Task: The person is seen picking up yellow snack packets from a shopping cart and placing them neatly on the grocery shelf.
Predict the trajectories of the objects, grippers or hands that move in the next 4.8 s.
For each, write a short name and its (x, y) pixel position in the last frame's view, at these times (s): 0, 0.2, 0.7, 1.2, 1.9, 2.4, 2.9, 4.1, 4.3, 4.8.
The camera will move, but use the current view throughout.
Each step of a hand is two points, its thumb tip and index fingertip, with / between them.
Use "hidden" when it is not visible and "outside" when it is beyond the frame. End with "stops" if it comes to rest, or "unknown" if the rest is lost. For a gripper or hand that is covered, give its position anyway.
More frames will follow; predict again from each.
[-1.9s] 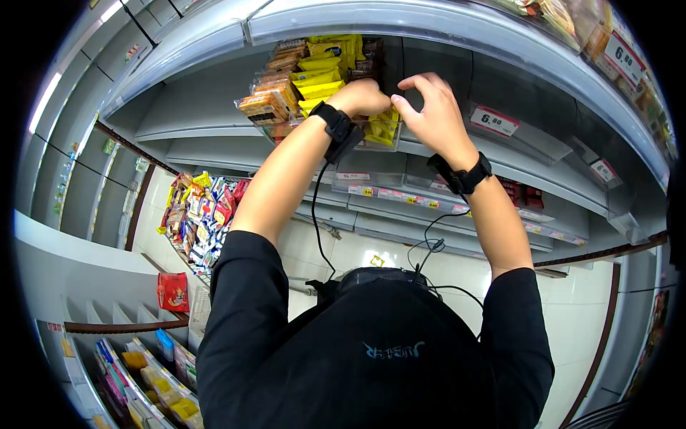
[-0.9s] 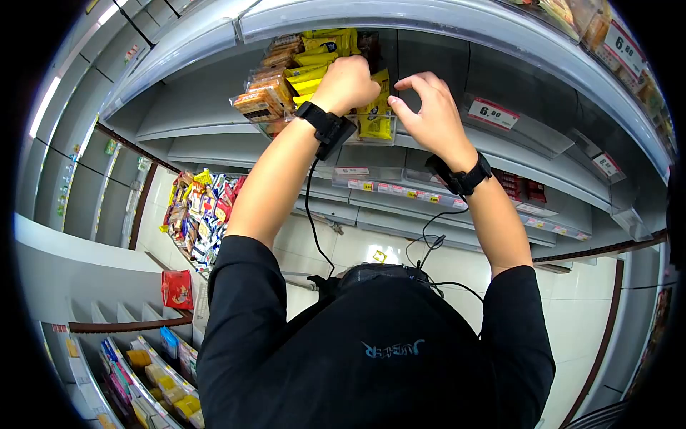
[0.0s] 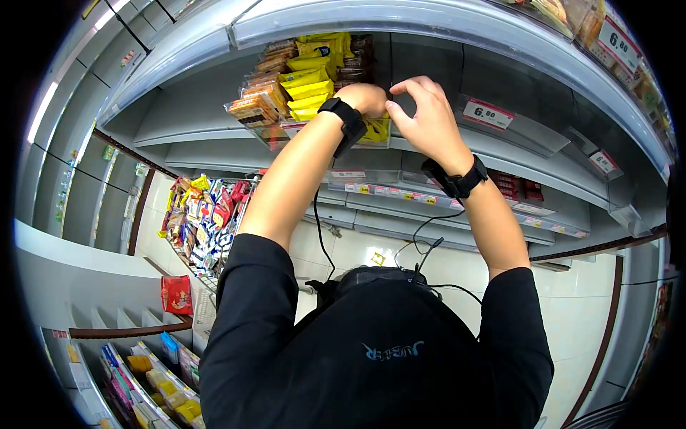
yellow snack packet: (377, 258) (377, 258) (377, 258) (377, 258) (377, 258) (374, 259) (308, 264) (375, 92) (374, 89) (330, 113)
left hand: (383, 109)/(372, 109) (375, 104)/(368, 102) (340, 135)/(336, 129) (300, 267)/(299, 264) (311, 292)/(310, 290) (314, 299)/(312, 298) (306, 281)/(290, 258) (375, 84)/(362, 87) (376, 85)/(362, 97) (305, 134)/(299, 128)
right hand: (392, 102)/(397, 89) (397, 104)/(401, 93) (371, 167)/(372, 160) (362, 253)/(366, 250) (380, 266)/(386, 255) (372, 264)/(376, 254) (328, 261)/(319, 249) (404, 116)/(407, 105) (396, 116)/(398, 107) (321, 159)/(319, 148)

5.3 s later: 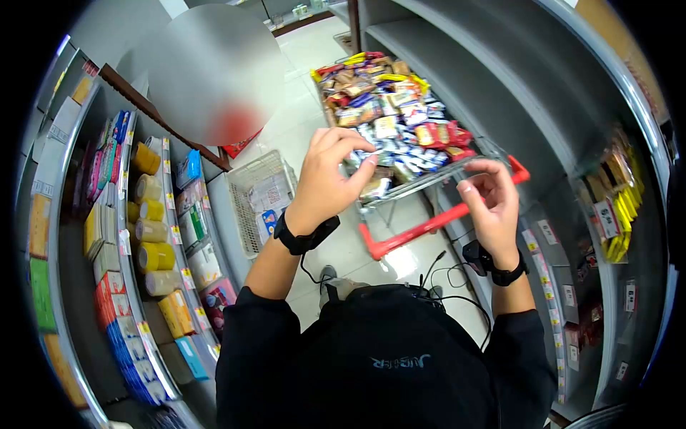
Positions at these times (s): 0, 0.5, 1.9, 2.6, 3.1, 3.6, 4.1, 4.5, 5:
bunch of yellow snack packets: hidden hidden hidden (317, 69) (317, 67) (333, 43) (356, 56) (346, 55) (350, 43)
bunch of yellow snack packets: (405, 80) (405, 80) (405, 80) (401, 75) (416, 92) (424, 93) (427, 108) (421, 103) (433, 93)
left hand: (368, 159)/(368, 149) (255, 127)/(254, 125) (323, 59)/(324, 55) (328, 65)/(337, 55) (313, 73)/(319, 70) (337, 48)/(339, 50) (354, 67)/(362, 60) (350, 61)/(355, 60) (349, 49)/(354, 48)
right hand: (460, 186)/(468, 165) (292, 127)/(307, 106) (361, 121)/(377, 115) (384, 60)/(393, 54) (392, 80)/(396, 76) (413, 67)/(418, 73) (417, 80)/(433, 90) (410, 76)/(423, 80) (419, 69)/(430, 69)

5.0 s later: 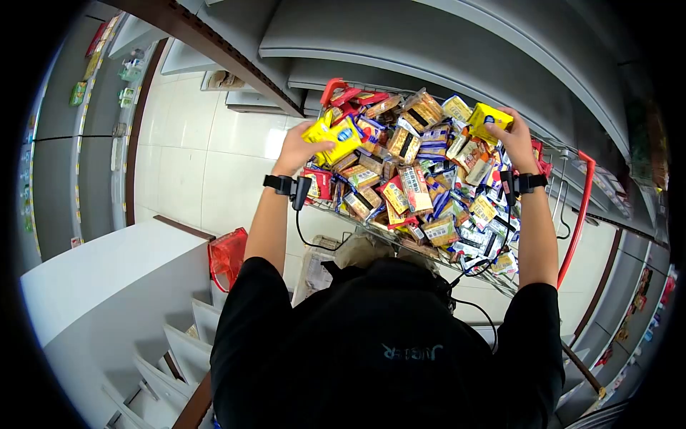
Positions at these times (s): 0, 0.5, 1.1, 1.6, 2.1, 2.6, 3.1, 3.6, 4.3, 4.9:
bunch of yellow snack packets: (334, 137) (338, 120) (329, 124) (321, 128) (554, 334) (592, 359) (629, 308) (655, 267) hidden hidden
bunch of yellow snack packets: (489, 121) (501, 142) (504, 156) (543, 204) (567, 316) (586, 349) (620, 313) (650, 266) hidden hidden
left hand: (334, 142)/(325, 124) (341, 121)/(327, 115) (333, 126)/(325, 118) (318, 130)/(306, 115) (540, 325)/(553, 304) (587, 353)/(593, 343) (626, 307)/(630, 296) (650, 259)/(653, 245) (667, 211)/(671, 195) unknown
right hand: (488, 122)/(493, 108) (503, 141)/(508, 127) (505, 156)/(512, 142) (551, 203)/(557, 189) (569, 317)/(580, 299) (591, 351)/(594, 344) (625, 310)/(626, 301) (653, 264)/(655, 254) unknown

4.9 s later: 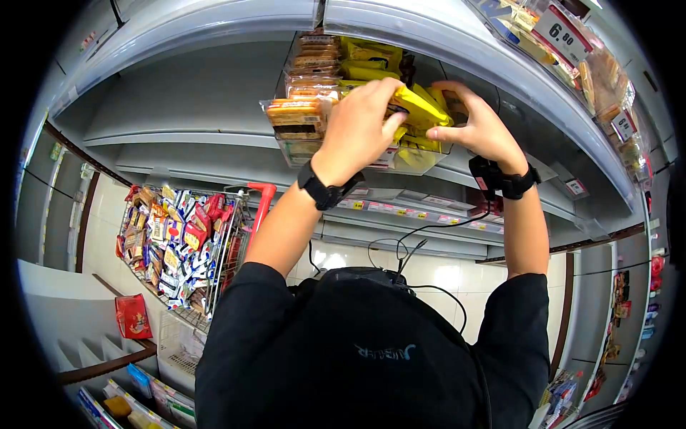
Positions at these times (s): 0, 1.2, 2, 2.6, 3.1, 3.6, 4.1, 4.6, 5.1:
bunch of yellow snack packets: (416, 110) (407, 95) (406, 92) (433, 99) (429, 98) (423, 93) (423, 108) stops
bunch of yellow snack packets: (431, 116) (424, 126) (439, 136) (439, 136) (426, 129) (419, 125) (421, 133) stops
left hand: (402, 111)/(399, 85) (411, 99)/(396, 70) (416, 100)/(399, 74) (413, 135)/(417, 79) (411, 133)/(413, 116) (411, 148)/(416, 116) (394, 205)/(388, 169) (324, 330)/(298, 306) (235, 400)/(206, 379)
right hand: (433, 135)/(434, 83) (422, 146)/(417, 99) (442, 120)/(440, 92) (442, 107)/(444, 86) (433, 94)/(433, 72) (422, 90)/(431, 72) (403, 137)/(403, 117) (245, 293)/(236, 281) (170, 382)/(165, 376)

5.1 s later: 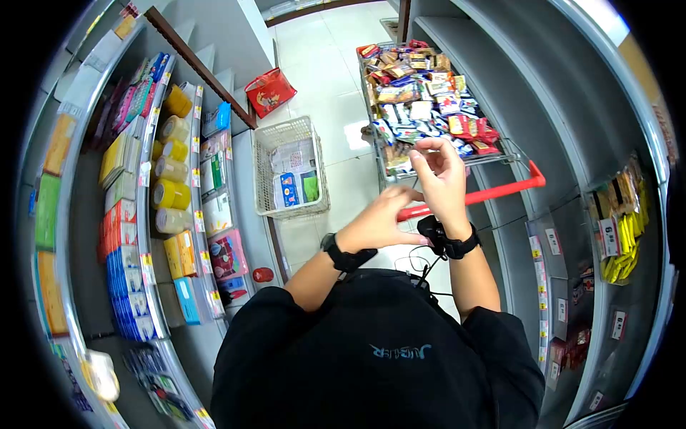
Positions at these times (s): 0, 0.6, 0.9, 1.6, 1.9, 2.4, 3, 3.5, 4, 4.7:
yellow snack packet: hidden hidden hidden hidden hidden hidden hidden (388, 75) (379, 69) (377, 60)
left hand: (422, 238)/(425, 196) (296, 118)/(296, 107) (336, 105)/(337, 97) (373, 91)/(379, 91) (373, 87)/(375, 89) (381, 84)/(381, 82) (379, 82)/(379, 81) (385, 71)/(392, 73) (378, 69)/(379, 69) (376, 59)/(379, 61)
right hand: (413, 152)/(417, 144) (347, 92)/(362, 89) (379, 117)/(398, 118) (386, 105)/(385, 105) (384, 111)/(384, 115) (382, 119)/(382, 123) (383, 120)/(385, 123) (396, 79)/(394, 81) (381, 109)/(380, 111) (392, 98)/(391, 99)

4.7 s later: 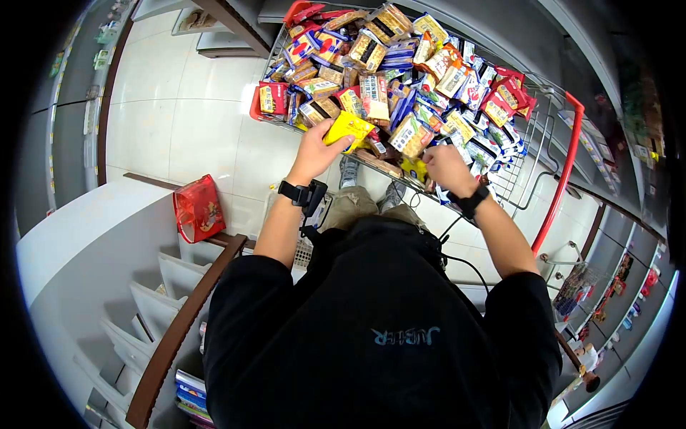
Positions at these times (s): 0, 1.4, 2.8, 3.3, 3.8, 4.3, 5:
yellow snack packet: (348, 131) (265, 133) (220, 157) (226, 118) (220, 120) (228, 109) (222, 109)
yellow snack packet: (415, 167) (273, 138) (235, 148) (234, 118) (226, 121) (234, 108) (228, 110)
brown cracker packet with black stripe: (319, 112) (319, 112) (319, 112) (301, 105) (291, 106) (302, 90) (321, 66)
left hand: (351, 136)/(347, 125) (270, 135)/(265, 131) (226, 154)/(217, 139) (230, 118)/(223, 104) (222, 119)/(218, 107) (230, 108)/(226, 95) (223, 107)/(220, 95)
right hand: (432, 163)/(426, 161) (363, 142)/(364, 143) (328, 118)/(325, 110) (314, 127)/(311, 124) (324, 126)/(323, 118) (300, 116)/(292, 99) (331, 69)/(337, 58)

